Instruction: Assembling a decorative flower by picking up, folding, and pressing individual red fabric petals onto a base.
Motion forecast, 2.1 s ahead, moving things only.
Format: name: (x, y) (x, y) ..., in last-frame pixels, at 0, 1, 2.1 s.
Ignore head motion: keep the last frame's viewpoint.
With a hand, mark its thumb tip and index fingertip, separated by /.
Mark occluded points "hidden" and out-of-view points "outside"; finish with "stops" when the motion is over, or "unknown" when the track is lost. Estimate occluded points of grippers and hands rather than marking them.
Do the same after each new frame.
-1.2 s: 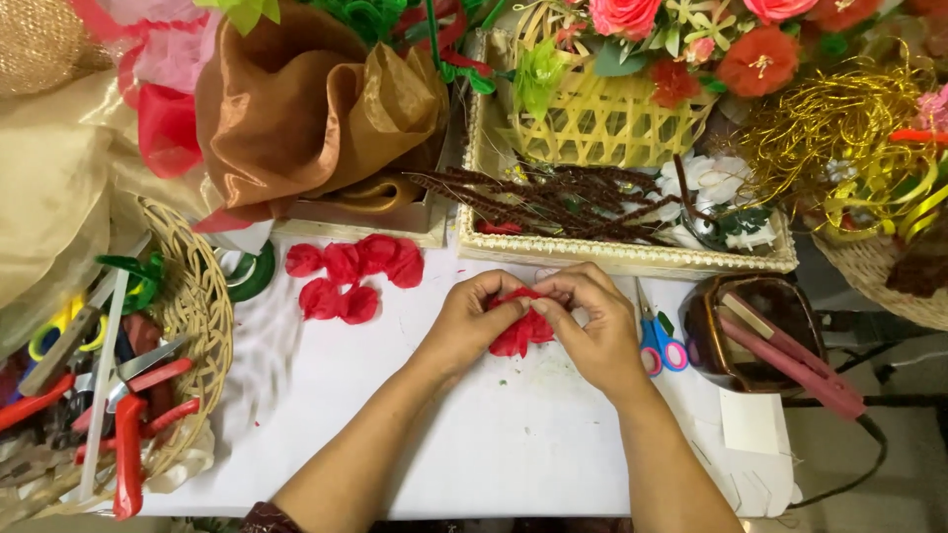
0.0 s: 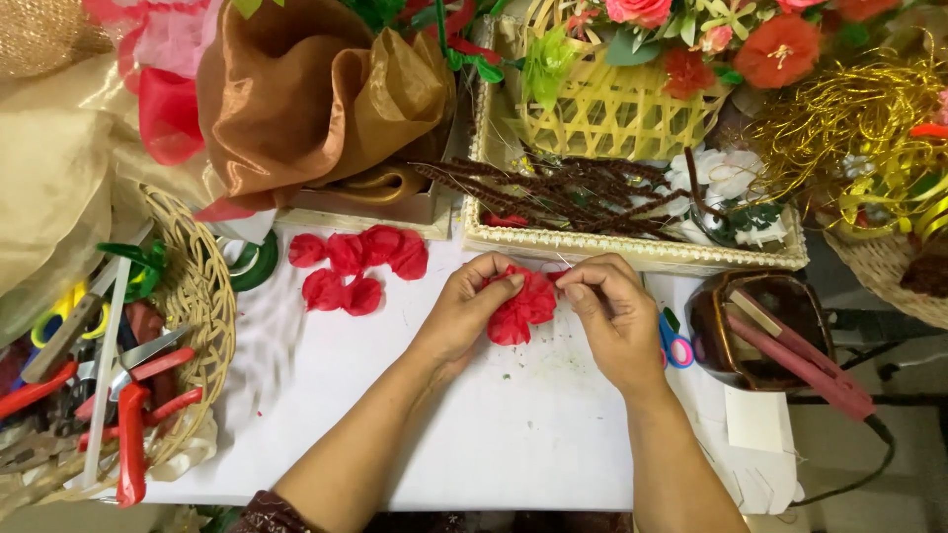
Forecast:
right hand: (572, 281)/(562, 284) (555, 284)/(542, 278) (555, 283)/(540, 276)

